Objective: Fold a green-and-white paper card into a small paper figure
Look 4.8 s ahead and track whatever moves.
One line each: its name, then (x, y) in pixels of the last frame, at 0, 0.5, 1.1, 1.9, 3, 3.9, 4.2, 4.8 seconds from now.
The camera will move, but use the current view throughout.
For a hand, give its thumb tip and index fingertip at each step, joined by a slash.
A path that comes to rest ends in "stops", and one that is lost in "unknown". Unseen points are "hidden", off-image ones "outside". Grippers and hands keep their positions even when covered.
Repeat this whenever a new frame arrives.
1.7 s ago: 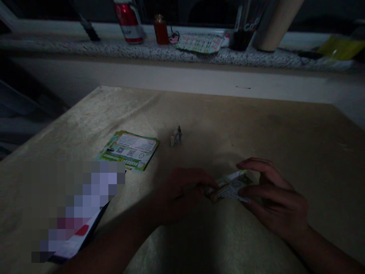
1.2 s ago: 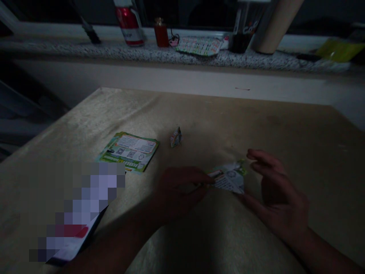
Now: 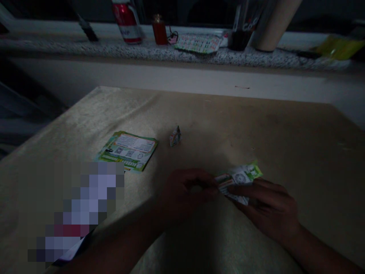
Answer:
green-and-white folded paper card: (238, 181) (236, 180) (245, 186) (233, 191) (209, 182) (211, 182) (212, 184) (216, 185)
left hand: (219, 194)/(217, 189) (217, 189)/(188, 186) (221, 192)/(202, 194) (210, 191)/(196, 187) (220, 180)/(216, 187) (222, 183)/(217, 194) (226, 188)/(219, 201) (231, 190)/(227, 204)
right hand: (232, 196)/(229, 193) (233, 202)/(259, 165) (229, 195)/(230, 206) (240, 183)/(240, 201) (230, 187)/(234, 205) (224, 195)/(225, 205) (224, 195)/(230, 208) (231, 194)/(229, 212)

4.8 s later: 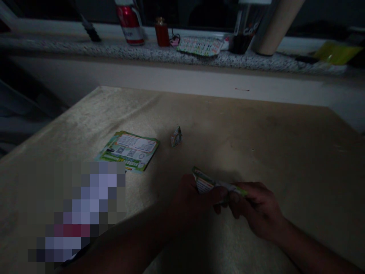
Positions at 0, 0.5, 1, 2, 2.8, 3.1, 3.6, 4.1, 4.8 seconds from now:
green-and-white folded paper card: (217, 185) (217, 183) (218, 184) (225, 188) (231, 184) (228, 174) (226, 171) (223, 172) (222, 173)
left hand: (231, 190)/(228, 204) (228, 188)/(225, 199) (230, 190)/(229, 204) (215, 177)/(215, 175) (211, 171)/(211, 180) (211, 171)/(213, 181) (215, 171)/(217, 181) (218, 174)/(218, 190) (216, 173)/(217, 189)
right hand: (231, 194)/(230, 211) (225, 200)/(225, 213) (230, 193)/(238, 223) (238, 182)/(233, 180) (246, 191)/(236, 182) (240, 179)/(235, 188) (239, 177)/(235, 190) (235, 178)/(233, 189) (234, 182)/(234, 191)

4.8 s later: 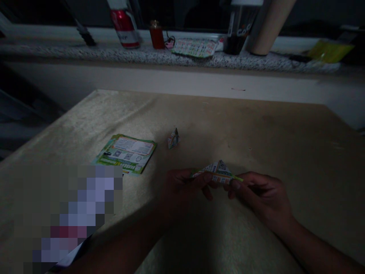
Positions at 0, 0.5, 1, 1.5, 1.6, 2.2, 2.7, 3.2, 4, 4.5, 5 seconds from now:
green-and-white folded paper card: (218, 174) (217, 174) (209, 174) (203, 173) (203, 173) (211, 179) (211, 177) (216, 185) (216, 184) (218, 185) (226, 201)
left hand: (213, 174)/(215, 190) (215, 177)/(213, 190) (219, 180)/(217, 192) (217, 181)/(212, 193) (217, 181)/(211, 193) (224, 192)/(221, 199) (225, 193)/(221, 197) (235, 208)/(226, 206) (235, 205)/(230, 203) (234, 208)/(231, 203) (232, 225)/(234, 187)
right hand: (231, 182)/(231, 191) (226, 186)/(228, 196) (227, 187)/(226, 200) (226, 189)/(225, 190) (227, 191)/(223, 191) (222, 196)/(224, 201) (225, 192)/(228, 204) (227, 208)/(246, 222) (229, 199)/(246, 215) (229, 201)/(245, 218) (222, 191)/(224, 197)

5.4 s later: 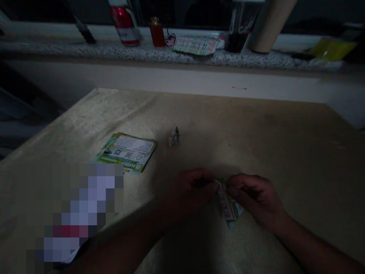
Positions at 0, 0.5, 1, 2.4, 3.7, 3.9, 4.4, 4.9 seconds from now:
green-and-white folded paper card: (229, 205) (227, 234) (226, 240) (220, 219) (222, 211) (220, 207) (219, 183) (221, 188)
left hand: (220, 185)/(216, 190) (229, 212)/(220, 212) (228, 220)/(222, 217) (226, 199)/(221, 208) (225, 191)/(221, 199) (223, 190)/(219, 197) (214, 173)/(215, 169) (223, 187)/(220, 168)
right hand: (226, 188)/(228, 197) (226, 210)/(230, 220) (229, 218)/(233, 228) (231, 204)/(235, 212) (226, 195)/(239, 208) (225, 198)/(233, 205) (229, 179)/(225, 180) (220, 197)/(219, 180)

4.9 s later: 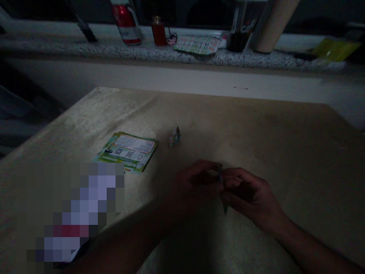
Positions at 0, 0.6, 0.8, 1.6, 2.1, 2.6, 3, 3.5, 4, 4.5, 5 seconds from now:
green-and-white folded paper card: (222, 189) (224, 183) (225, 189) (237, 201) (232, 186) (230, 181) (226, 188) (223, 181) (220, 177) (220, 182) (221, 184)
left hand: (225, 188)/(221, 168) (225, 192)/(229, 175) (227, 198)/(237, 182) (229, 198)/(227, 183) (225, 187)/(218, 178) (225, 200)/(230, 170) (221, 201)/(229, 199) (217, 183)/(219, 184) (216, 174)/(215, 176) (222, 181)/(221, 176) (220, 181)/(219, 183)
right hand: (221, 197)/(220, 181) (231, 186)/(223, 169) (230, 184)/(224, 169) (227, 193)/(230, 177) (229, 188)/(233, 167) (232, 196)/(229, 194) (238, 199)/(233, 205) (234, 186)/(231, 186) (229, 178)/(227, 179) (228, 184)/(227, 182) (222, 187)/(219, 184)

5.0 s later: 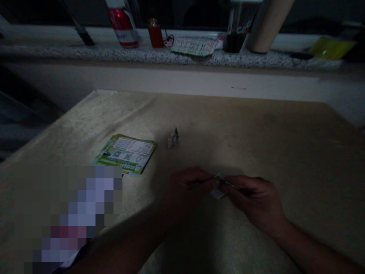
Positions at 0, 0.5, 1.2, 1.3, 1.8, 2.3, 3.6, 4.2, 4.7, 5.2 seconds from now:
green-and-white folded paper card: (219, 186) (221, 184) (222, 188) (222, 188) (223, 191) (222, 201) (223, 187) (220, 181) (223, 186) (224, 188)
left hand: (218, 182)/(217, 184) (221, 185)/(219, 180) (218, 185)/(215, 186) (218, 184)/(215, 186) (217, 191)/(213, 189) (218, 195)/(207, 200) (223, 196)/(225, 209) (220, 188)/(224, 198) (223, 192)/(227, 200) (222, 194)/(221, 205)
right hand: (220, 188)/(217, 186) (222, 188)/(220, 180) (217, 202)/(221, 177) (218, 201)/(221, 179) (225, 188)/(226, 190) (224, 192)/(223, 198) (221, 198)/(222, 203) (226, 188)/(225, 196) (226, 185)/(226, 190) (228, 183)/(227, 184)

